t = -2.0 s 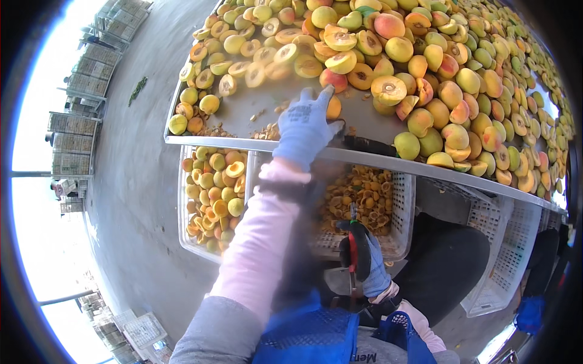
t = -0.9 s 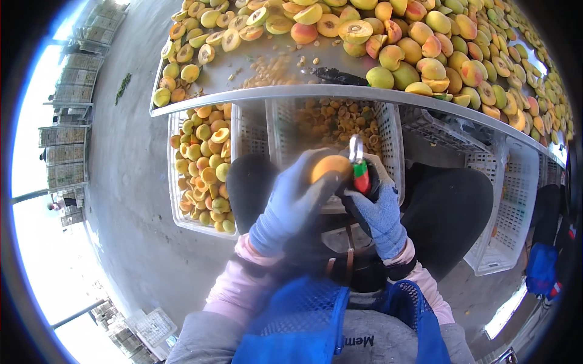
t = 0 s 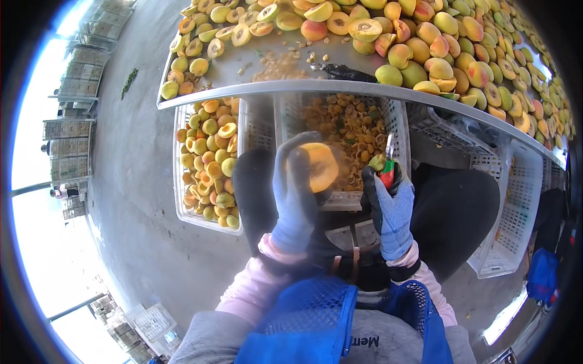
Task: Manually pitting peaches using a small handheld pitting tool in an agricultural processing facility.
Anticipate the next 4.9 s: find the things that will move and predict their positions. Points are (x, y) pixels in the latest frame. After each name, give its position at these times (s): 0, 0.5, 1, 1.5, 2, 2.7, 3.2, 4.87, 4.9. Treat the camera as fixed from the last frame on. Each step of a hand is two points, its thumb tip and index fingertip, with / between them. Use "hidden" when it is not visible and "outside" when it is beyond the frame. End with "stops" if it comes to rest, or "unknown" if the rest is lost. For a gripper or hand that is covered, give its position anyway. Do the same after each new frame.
red-handled pitting tool: (388, 169) (346, 191) (348, 196) (345, 213) (356, 207) (366, 190) (356, 186) (381, 160) (379, 163)
orange peach half: (315, 167) (328, 166) (334, 172) (336, 177) (351, 174) (224, 168) hidden hidden hidden
yellow peach half: (319, 11) (319, 11) (319, 11) (319, 11) (319, 11) (319, 11) (319, 11) (347, 150) (342, 153)
left hand: (300, 149)/(314, 138) (310, 157)/(319, 142) (326, 157)/(335, 149) (344, 173)/(346, 164) (351, 161)/(361, 167) (201, 161)/(217, 159) (248, 134)/(248, 129) (346, 149)/(349, 137) (342, 148)/(344, 136)
right hand: (365, 177)/(368, 169) (339, 201)/(346, 192) (345, 206)/(346, 191) (347, 200)/(330, 219) (362, 188)/(362, 217) (372, 170)/(357, 186) (356, 165)/(346, 182) (369, 169)/(367, 160) (367, 169)/(368, 162)

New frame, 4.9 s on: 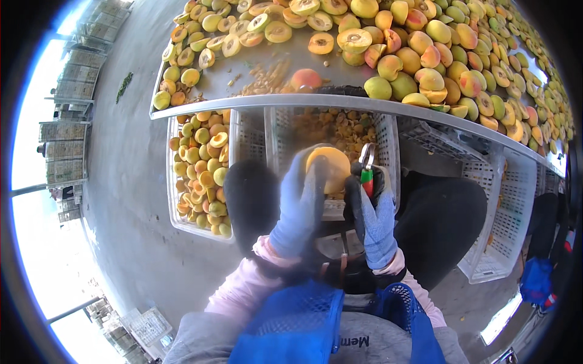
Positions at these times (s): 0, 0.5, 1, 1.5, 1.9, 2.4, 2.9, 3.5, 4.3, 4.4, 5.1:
red-handled pitting tool: (366, 177) (347, 198) (348, 201) (342, 210) (344, 220) (362, 198) (365, 195) (412, 136) (437, 156) (425, 162) (372, 157)
yellow peach half: (328, 169) (334, 175) (339, 180) (336, 181) (332, 185) (321, 179) (212, 153) hidden hidden hidden hidden
large yellow peach half: (354, 40) (354, 40) (354, 40) (354, 40) (354, 40) (354, 40) (354, 40) (354, 40) (354, 40) (354, 40) (354, 128)
left hand: (328, 164)/(331, 151) (329, 168)/(328, 155) (334, 161)/(342, 157) (337, 167)/(344, 161) (338, 172)/(343, 163) (310, 166)/(325, 161) (197, 144)/(218, 143) (381, 238)/(390, 222) (384, 195)/(383, 167) (365, 70)/(348, 52) (351, 119)/(352, 110)
right hand: (354, 183)/(355, 175) (342, 202)/(342, 191) (335, 209)/(328, 202) (349, 194)/(338, 218) (349, 199)/(333, 229) (369, 180)/(359, 199) (372, 176)/(359, 189) (432, 113)/(403, 113) (452, 141)/(432, 141) (439, 143)/(414, 144) (367, 160)/(355, 161)

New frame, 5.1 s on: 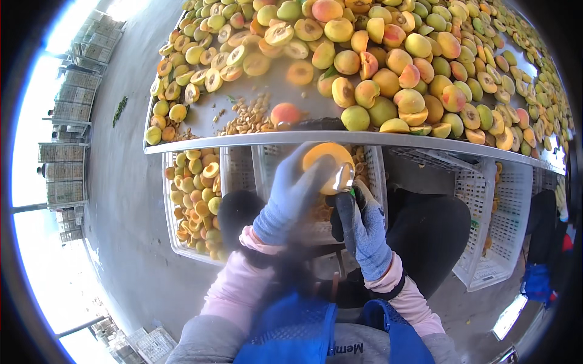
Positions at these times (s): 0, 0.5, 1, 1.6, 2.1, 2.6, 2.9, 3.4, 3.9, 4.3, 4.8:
red-handled pitting tool: (349, 191) (325, 216) (325, 222) (328, 223) (322, 230) (319, 237) (325, 223) (328, 221) (320, 222) (324, 222) (321, 241)
large yellow peach half: (328, 167) (304, 198) (306, 205) (304, 207) (312, 207) (306, 207) (306, 198) (307, 200) (302, 204) (306, 203) (318, 208)
left hand: (324, 159)/(328, 146) (291, 185)/(303, 174) (305, 194)/(308, 187) (303, 198)/(303, 186) (320, 195)/(316, 199) (313, 194)/(310, 195) (313, 190)/(308, 184) (309, 191)/(305, 182) (290, 196)/(296, 184) (302, 194)/(305, 184) (316, 196)/(321, 198)
right hand: (343, 196)/(334, 196) (317, 226)/(320, 214) (317, 233)/(318, 224) (317, 233)/(314, 218) (317, 227)/(309, 243) (316, 221)/(309, 245) (319, 226)/(319, 216) (320, 226)/(315, 217) (314, 226)/(314, 215) (319, 228)/(317, 217) (324, 220)/(313, 250)

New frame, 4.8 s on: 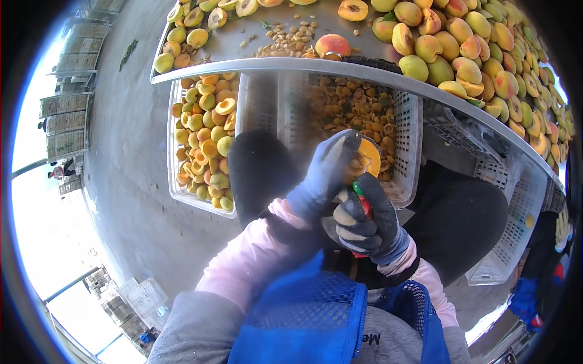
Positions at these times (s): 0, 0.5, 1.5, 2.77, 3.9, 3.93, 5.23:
red-handled pitting tool: (362, 198) (378, 177) (373, 176) (362, 174) (362, 205) (365, 206) (370, 178)
large yellow peach half: (361, 159) (332, 155) hidden hidden hidden hidden hidden
red-blushed peach half: (332, 46) (332, 46) (332, 46) (352, 146) (361, 159) (362, 160) hidden
left hand: (360, 144)/(363, 148) (322, 140)/(331, 134) (256, 90)/(251, 80) (347, 135)/(346, 117) (365, 149)/(367, 141) (366, 149)/(367, 142) (336, 110)/(334, 88)
right hand: (367, 174)/(351, 208) (387, 158)/(382, 183) (380, 154)/(362, 171) (353, 185)/(351, 173) (368, 178)/(347, 205) (370, 179)/(348, 206) (378, 158)/(360, 158)

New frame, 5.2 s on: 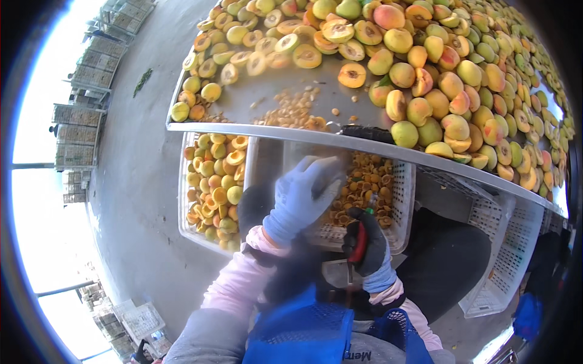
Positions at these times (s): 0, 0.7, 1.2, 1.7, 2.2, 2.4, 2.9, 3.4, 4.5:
red-handled pitting tool: (362, 232) (392, 219) (382, 216) (355, 242) (358, 245) (359, 246) (356, 257) (357, 257) (358, 237)
green-yellow peach half: (404, 134) (379, 159) (362, 194) (346, 226) (354, 230) (356, 229) (351, 218) (355, 226) (217, 225)
left hand: (331, 176)/(330, 156) (392, 180)/(385, 133) (360, 199)/(355, 184) (344, 205)/(359, 204) (358, 214)/(364, 212) (361, 214)/(366, 216) (362, 214)/(366, 207) (353, 207)/(372, 220) (218, 220)/(210, 211)
right hand: (369, 215)/(353, 214) (398, 213)/(379, 208) (364, 229)/(368, 211) (350, 248)/(353, 238) (350, 255)/(345, 240) (350, 254)/(344, 243) (362, 239)/(344, 263) (361, 239)/(350, 257) (367, 220)/(350, 237)

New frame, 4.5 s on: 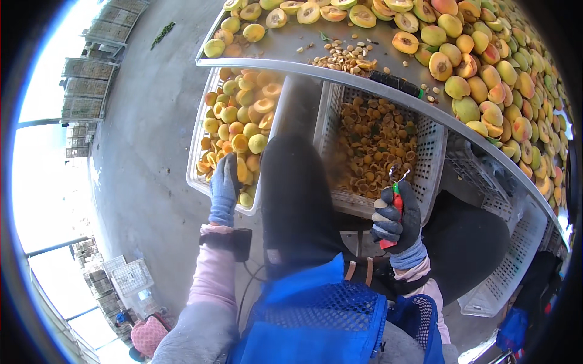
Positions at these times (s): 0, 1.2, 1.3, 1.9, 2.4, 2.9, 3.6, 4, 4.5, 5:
red-handled pitting tool: (397, 198) (399, 195) (412, 193) (429, 182) (400, 202) (396, 210) (414, 205) (400, 192) (392, 201) (389, 194)
orange peach half: hidden (420, 56) (426, 54) (399, 177) (399, 178) (403, 186) (376, 175) (352, 166) hidden hidden
left hand: (243, 162)/(234, 153) (425, 71)/(424, 43) (439, 70)/(422, 48) (393, 167)/(394, 163) (397, 174)/(392, 162) (395, 177)/(399, 168) (376, 168)/(378, 176) (332, 157)/(344, 156) (204, 176)/(205, 176) (364, 82)/(354, 62)
right hand: (406, 184)/(392, 195) (412, 178)/(390, 185) (420, 180)/(403, 181) (412, 187)/(416, 174) (392, 206)/(394, 197) (381, 215)/(381, 200) (421, 188)/(412, 207) (402, 185)/(387, 192) (395, 184)/(384, 194) (391, 181)/(375, 191)

